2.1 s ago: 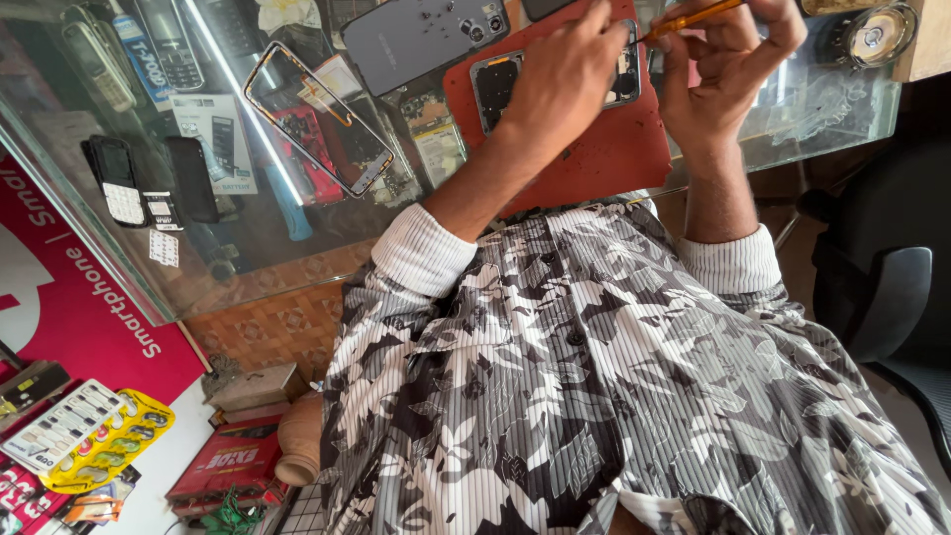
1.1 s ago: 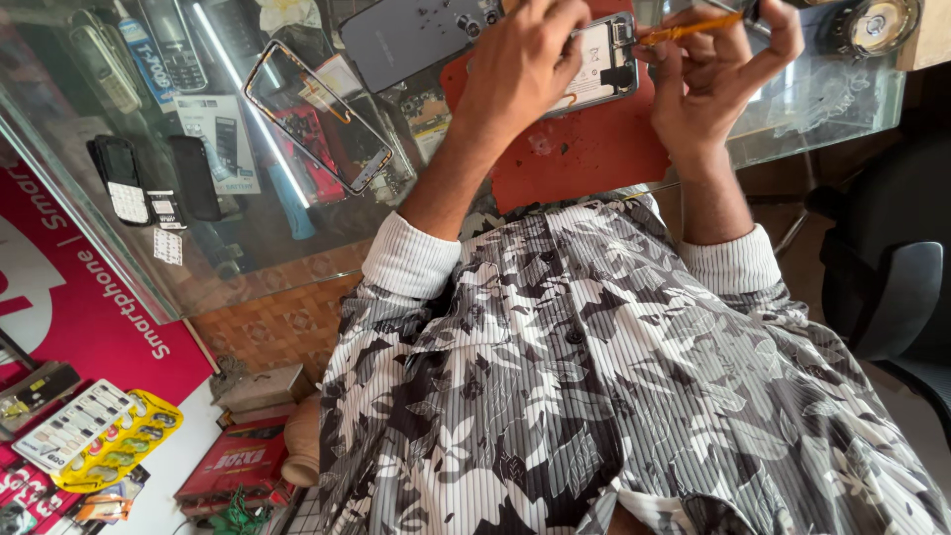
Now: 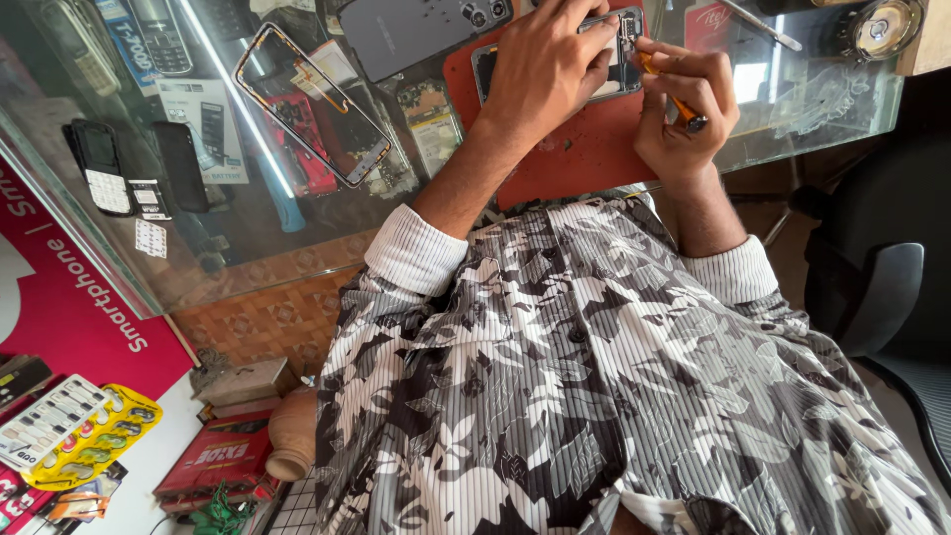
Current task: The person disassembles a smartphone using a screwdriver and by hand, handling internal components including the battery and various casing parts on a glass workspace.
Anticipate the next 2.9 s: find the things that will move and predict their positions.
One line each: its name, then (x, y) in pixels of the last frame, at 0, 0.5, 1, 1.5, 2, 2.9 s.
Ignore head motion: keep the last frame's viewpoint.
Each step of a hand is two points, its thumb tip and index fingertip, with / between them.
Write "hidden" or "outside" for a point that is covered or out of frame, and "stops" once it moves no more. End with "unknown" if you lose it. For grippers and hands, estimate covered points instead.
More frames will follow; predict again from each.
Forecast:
orange precision screwdriver: (667, 88) (661, 80) (681, 75) (677, 72) (708, 35) (691, 20)
left hand: (608, 45)/(609, 19) (609, 45)/(608, 22) (617, 24)/(617, 19) (614, 20)/(603, 17) (444, 3)/outside (621, 105)/(613, 40)
right hand: (653, 69)/(649, 77) (651, 67)/(645, 75) (664, 54)/(664, 63) (655, 55)/(662, 59) (677, 40)/(777, 11) (664, 24)/(712, 8)

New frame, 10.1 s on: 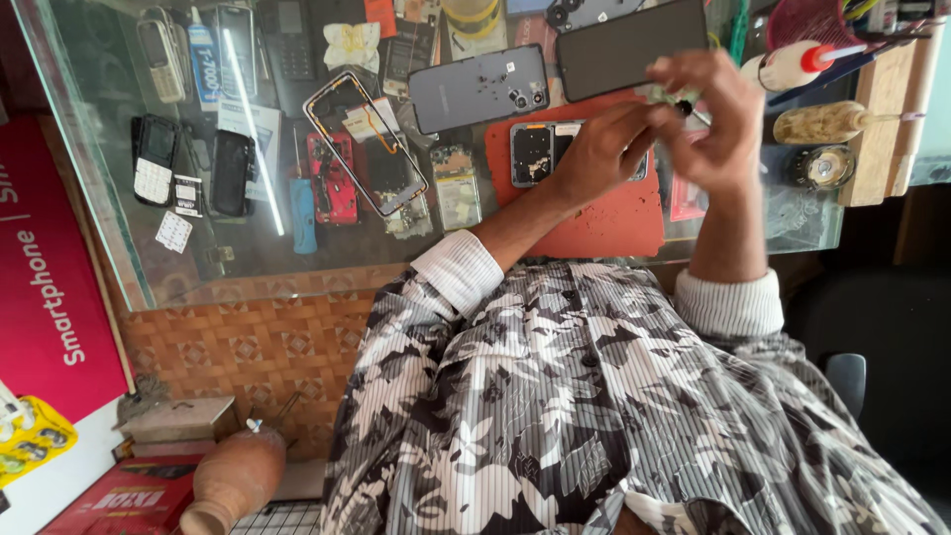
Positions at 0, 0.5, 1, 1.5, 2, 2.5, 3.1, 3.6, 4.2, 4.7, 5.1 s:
orange precision screwdriver: (669, 111) (682, 108) (682, 118) (668, 125) (661, 121) (662, 126) (666, 125) (708, 109) (684, 108) (673, 108) (661, 116)
left hand: (656, 136)/(665, 111) (613, 163)/(615, 124) (625, 193)/(623, 152) (624, 194)/(621, 155) (622, 192)/(620, 154) (622, 194)/(619, 155) (623, 192)/(618, 158) (623, 136)/(627, 123) (592, 113)/(587, 106) (438, 96)/(429, 91) (449, 96)/(446, 90)
right hand: (669, 87)/(668, 63) (656, 111)/(702, 89) (655, 122)/(703, 103) (653, 126)/(678, 106) (646, 132)/(679, 102) (656, 129)/(687, 105) (659, 135)/(699, 100) (681, 118)/(754, 86) (666, 120)/(730, 94) (654, 122)/(708, 99) (649, 126)/(685, 108)

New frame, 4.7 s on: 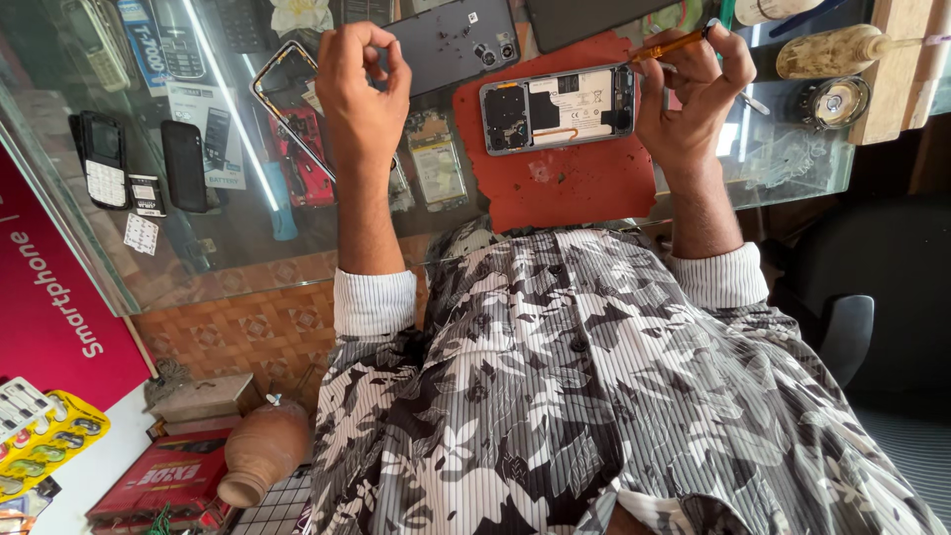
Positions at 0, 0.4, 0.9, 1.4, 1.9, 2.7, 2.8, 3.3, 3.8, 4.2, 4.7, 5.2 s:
orange precision screwdriver: (672, 45) (657, 57) (653, 49) (660, 52) (645, 53) (648, 50) (651, 46) (657, 64) (715, 124) (709, 75) (689, 75) (689, 75)
opened smartphone with exposed battery: (557, 110) (557, 110) (557, 110) (557, 110) (554, 107) (557, 106) (556, 105) (558, 105) (556, 109) (552, 128) (552, 143) (508, 167)
left hand: (397, 44)/(384, 40) (409, 44)/(404, 38) (412, 48)/(413, 39) (468, 71)/(464, 57) (576, 152)/(564, 102) (578, 146)/(569, 104) (578, 148)/(569, 104) (579, 146)/(568, 104) (588, 155)/(572, 87) (586, 165)/(564, 81) (582, 169)/(563, 97) (540, 188)/(495, 118)
right hand: (650, 62)/(713, 33) (644, 68)/(686, 46) (627, 60)/(675, 39) (636, 56)/(676, 33) (631, 67)/(664, 41) (646, 56)/(676, 28) (642, 57)/(680, 21) (638, 73)/(658, 30) (691, 85)/(693, 78) (708, 92)/(732, 82) (596, 92)/(607, 90) (529, 54)/(548, 43)

